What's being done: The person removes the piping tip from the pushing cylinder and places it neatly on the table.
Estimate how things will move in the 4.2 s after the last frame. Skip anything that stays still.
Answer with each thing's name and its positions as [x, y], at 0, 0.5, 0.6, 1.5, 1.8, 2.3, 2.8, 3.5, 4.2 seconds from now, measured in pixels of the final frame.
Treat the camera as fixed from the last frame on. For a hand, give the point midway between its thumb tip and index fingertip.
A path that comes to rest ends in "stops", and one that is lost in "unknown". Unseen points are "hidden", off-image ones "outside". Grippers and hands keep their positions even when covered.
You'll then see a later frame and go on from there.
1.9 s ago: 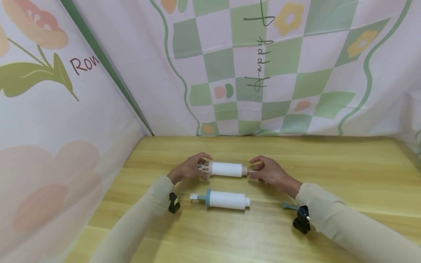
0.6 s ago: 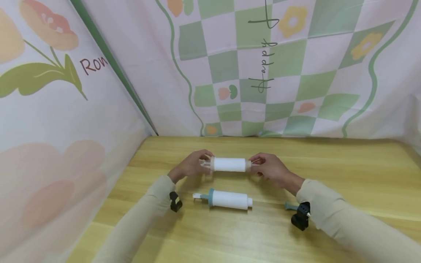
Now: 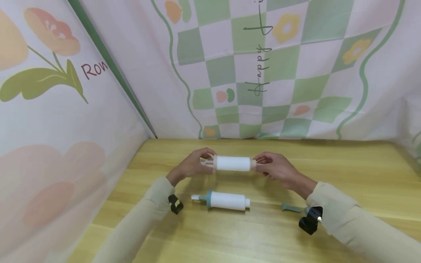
white piping cylinder with beige plunger: [230, 164] [237, 165] [238, 165] [249, 172] [251, 174] [252, 178] [250, 178] stops
long beige piping tip: [261, 165] [273, 166] [275, 167] [292, 177] [295, 180] [298, 183] [296, 181] stops
beige screw ring: [253, 165] [264, 166] [265, 167] [280, 175] [283, 178] stops
left hand: [225, 163] [231, 164] [232, 165] [242, 170] [245, 172] [246, 175] [244, 176] stops
right hand: [261, 164] [272, 164] [273, 165] [289, 172] [292, 176] [293, 179] [293, 176] stops

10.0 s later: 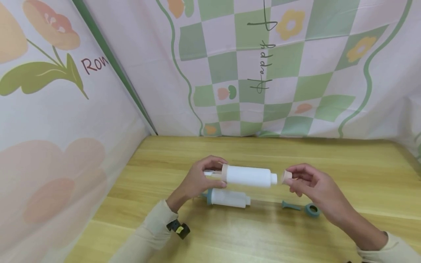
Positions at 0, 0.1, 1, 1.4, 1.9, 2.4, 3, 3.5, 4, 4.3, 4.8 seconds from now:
white piping cylinder with beige plunger: [243, 175] [242, 174] [234, 159] [233, 158] [229, 154] [230, 158] [229, 161] [228, 163] stops
beige screw ring: [287, 178] [288, 177] [291, 175] [294, 175] [295, 175] [293, 175] [294, 176] [294, 177] [295, 177] [294, 177] [291, 177]
left hand: [235, 173] [235, 173] [227, 163] [225, 160] [222, 157] [224, 159] [224, 161] [225, 163] [226, 163] [224, 162] [218, 157]
right hand: [296, 176] [297, 176] [302, 175] [305, 174] [304, 173] [303, 174] stops

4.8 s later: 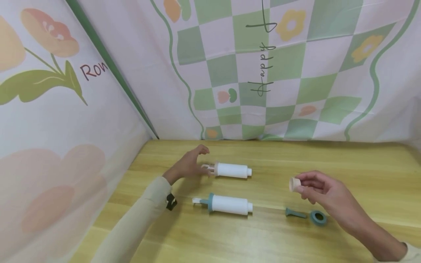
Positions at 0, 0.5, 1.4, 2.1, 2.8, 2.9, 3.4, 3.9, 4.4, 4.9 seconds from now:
beige screw ring: [295, 184] [292, 184] [286, 186] [281, 189] [278, 191] [278, 191] [276, 186] [275, 187] stops
left hand: [219, 162] [219, 163] [246, 177] [278, 188] [286, 192] [286, 191] [284, 187] stops
right hand: [307, 183] [304, 182] [298, 184] [293, 186] [290, 187] [290, 187] [293, 186] [298, 191] [296, 192] [291, 191]

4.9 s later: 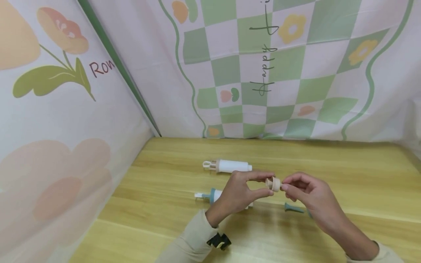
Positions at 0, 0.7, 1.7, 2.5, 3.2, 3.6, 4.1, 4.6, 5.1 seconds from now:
long beige piping tip: [277, 185] [273, 179] [270, 180] [271, 174] [276, 164] [286, 159] [290, 165] [290, 171] [292, 174]
beige screw ring: [276, 184] [272, 179] [274, 181] [282, 176] [305, 169] [310, 172] [316, 173] [313, 174] [311, 175]
left hand: [282, 183] [279, 179] [278, 181] [275, 177] [279, 166] [289, 162] [293, 166] [292, 171] [295, 175]
right hand: [290, 185] [291, 180] [284, 178] [292, 174] [314, 167] [317, 171] [322, 171] [319, 173] [316, 175]

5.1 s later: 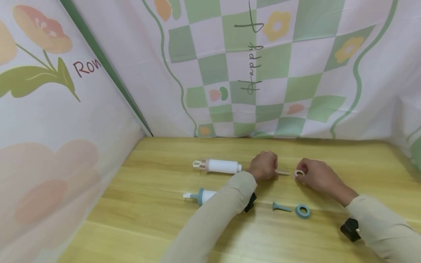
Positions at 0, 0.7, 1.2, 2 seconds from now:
left hand: [284, 174] [284, 175] [284, 174] [275, 165]

